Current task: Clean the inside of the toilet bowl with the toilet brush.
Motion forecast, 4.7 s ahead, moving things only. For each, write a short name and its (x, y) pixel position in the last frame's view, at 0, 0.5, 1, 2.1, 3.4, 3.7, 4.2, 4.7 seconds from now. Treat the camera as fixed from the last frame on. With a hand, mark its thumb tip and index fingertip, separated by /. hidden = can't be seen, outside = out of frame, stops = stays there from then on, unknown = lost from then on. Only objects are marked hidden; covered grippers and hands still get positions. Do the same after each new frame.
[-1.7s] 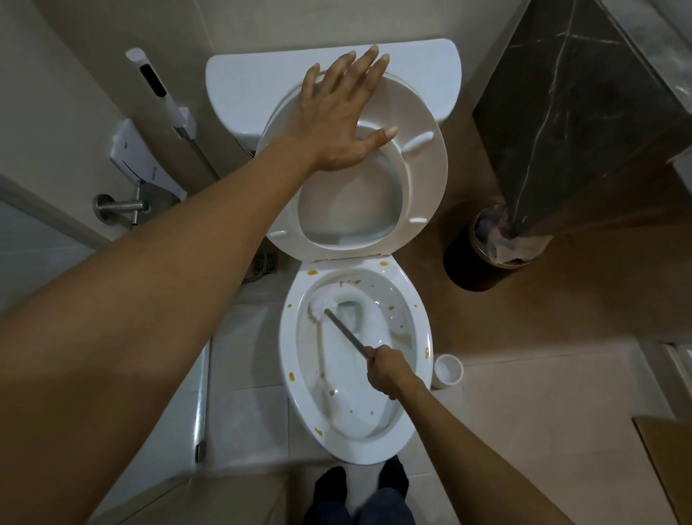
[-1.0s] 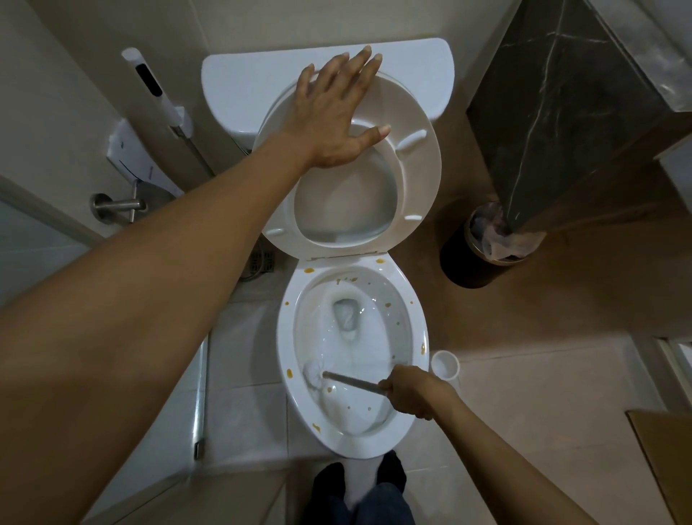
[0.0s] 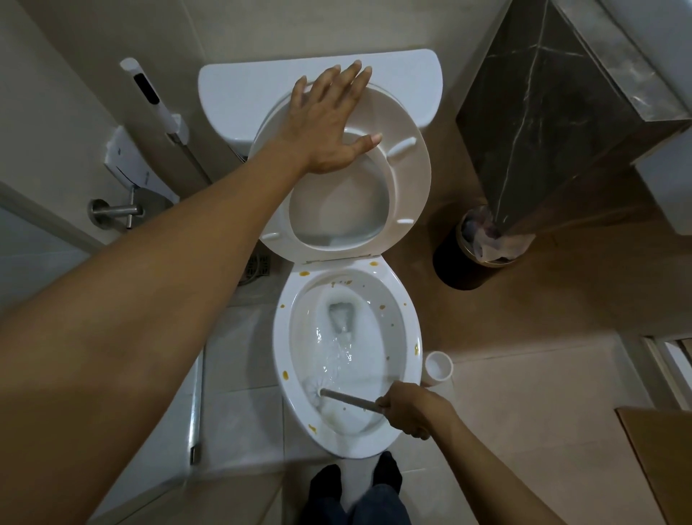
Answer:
white toilet brush with metal handle: (355, 401) (337, 344) (349, 363) (366, 378) (390, 413) (394, 398) (404, 402) (398, 394)
right hand: (390, 405)/(385, 416) (365, 372)/(362, 367) (380, 382)/(378, 377) (391, 401)/(389, 394) (429, 397)/(423, 393) (434, 405)/(432, 408) (450, 408)/(442, 414) (433, 420)/(425, 413)

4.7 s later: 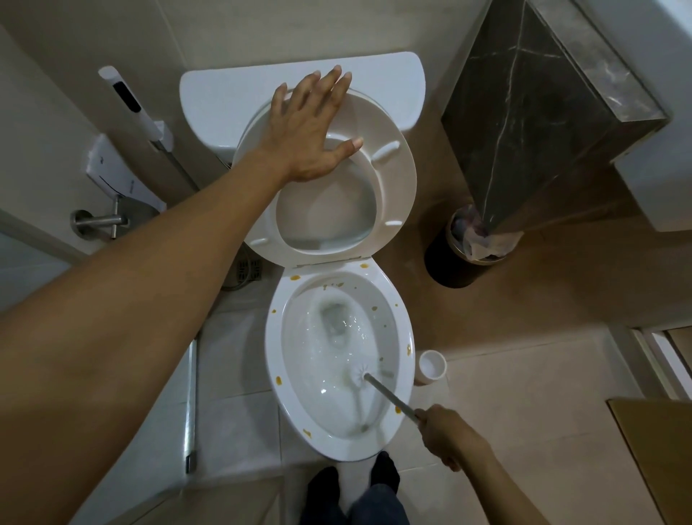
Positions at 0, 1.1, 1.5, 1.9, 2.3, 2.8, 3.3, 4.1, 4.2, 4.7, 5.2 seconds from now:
white toilet brush with metal handle: (390, 396) (393, 376) (398, 388) (384, 337) (381, 328) (375, 327) (356, 322) (362, 323) (347, 329) (334, 342) (341, 336)
right hand: (425, 421)/(418, 414) (416, 405)/(412, 400) (423, 414)/(421, 408) (408, 372)/(402, 361) (404, 359)/(400, 351) (398, 354)/(392, 344) (386, 349)/(379, 339) (390, 350)/(385, 343) (375, 353)/(371, 346) (362, 365)/(356, 358) (367, 355)/(359, 355)

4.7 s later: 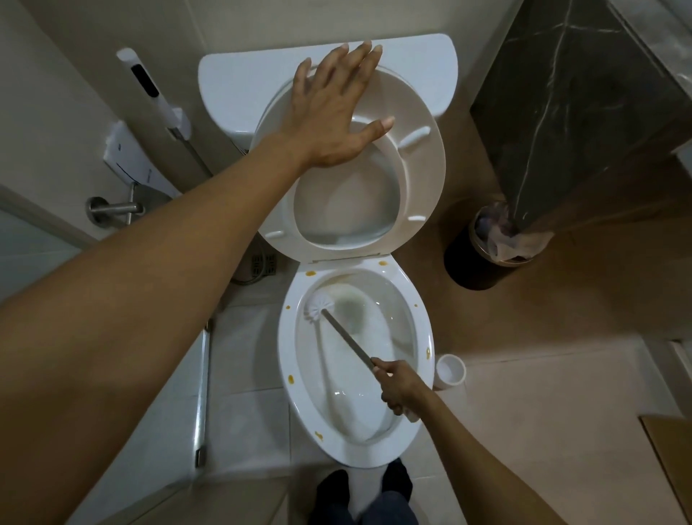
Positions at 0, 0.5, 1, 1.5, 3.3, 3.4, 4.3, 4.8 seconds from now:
white toilet brush with metal handle: (350, 342) (358, 335) (351, 350) (360, 327) (374, 396) (372, 386) (382, 386) (387, 386)
right hand: (379, 368)/(372, 359) (385, 358)/(376, 356) (384, 371)/(373, 369) (390, 345)/(381, 339) (411, 408)/(405, 400) (412, 410)/(407, 395) unknown

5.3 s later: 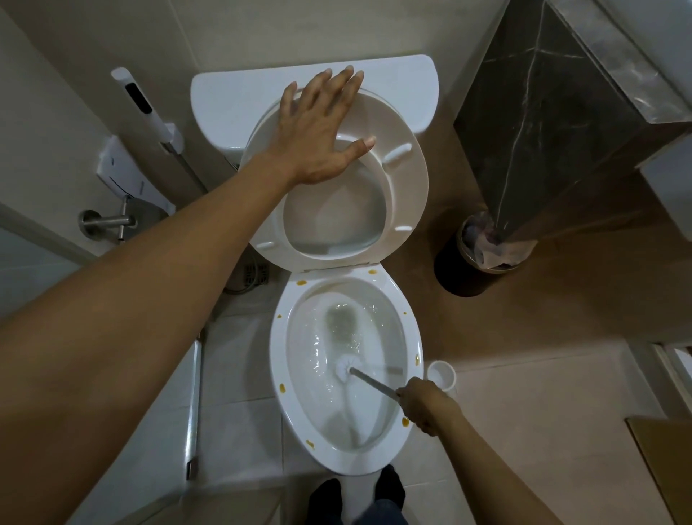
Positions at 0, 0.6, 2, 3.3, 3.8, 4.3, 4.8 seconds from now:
white toilet brush with metal handle: (375, 384) (385, 393) (395, 356) (360, 418) (354, 401) (383, 411) (381, 429)
right hand: (414, 400)/(411, 395) (420, 410)/(414, 405) (417, 389)/(411, 380) (402, 441)/(393, 434) (393, 419)/(383, 414) (419, 420)/(428, 429) (425, 427)/(423, 435)

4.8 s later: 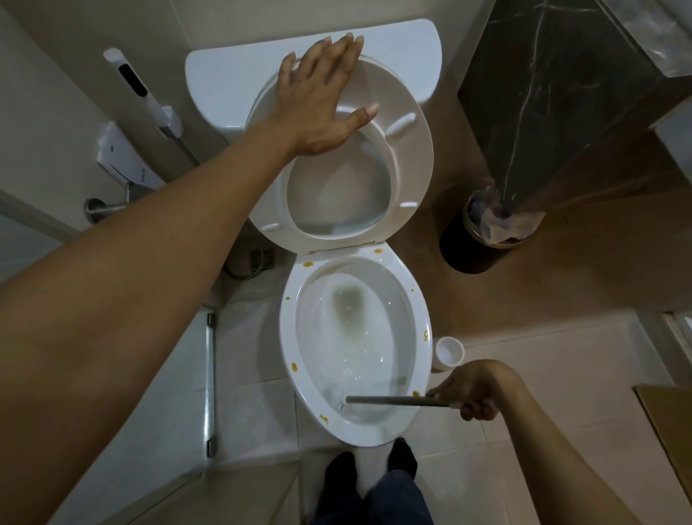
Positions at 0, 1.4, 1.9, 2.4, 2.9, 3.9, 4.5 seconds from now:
white toilet brush with metal handle: (393, 401) (384, 354) (351, 329) (382, 315) (402, 326) (390, 372) (380, 356)
right hand: (436, 397)/(434, 405) (418, 370)/(410, 369) (380, 346)/(373, 345) (402, 337)/(396, 337) (428, 358)/(422, 357) (427, 379)/(424, 376) (416, 374)/(411, 372)

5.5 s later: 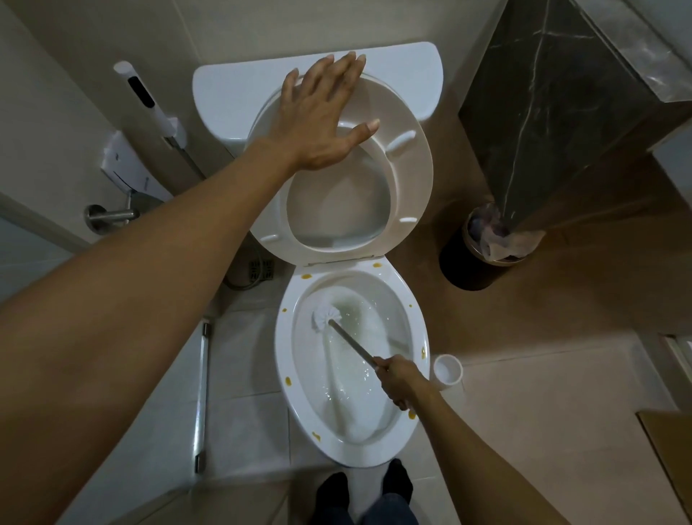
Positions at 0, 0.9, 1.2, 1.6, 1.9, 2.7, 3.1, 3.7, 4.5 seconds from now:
white toilet brush with metal handle: (355, 344) (420, 361) (418, 360) (414, 348) (410, 341) (485, 322) (599, 320) (499, 366) (479, 369)
right hand: (382, 367)/(375, 365) (446, 391)/(440, 388) (448, 397)/(451, 387) (454, 360)/(452, 362) (449, 332)/(451, 331) (563, 297)/(569, 305) outside (532, 361)/(535, 370) (488, 361)/(518, 340)

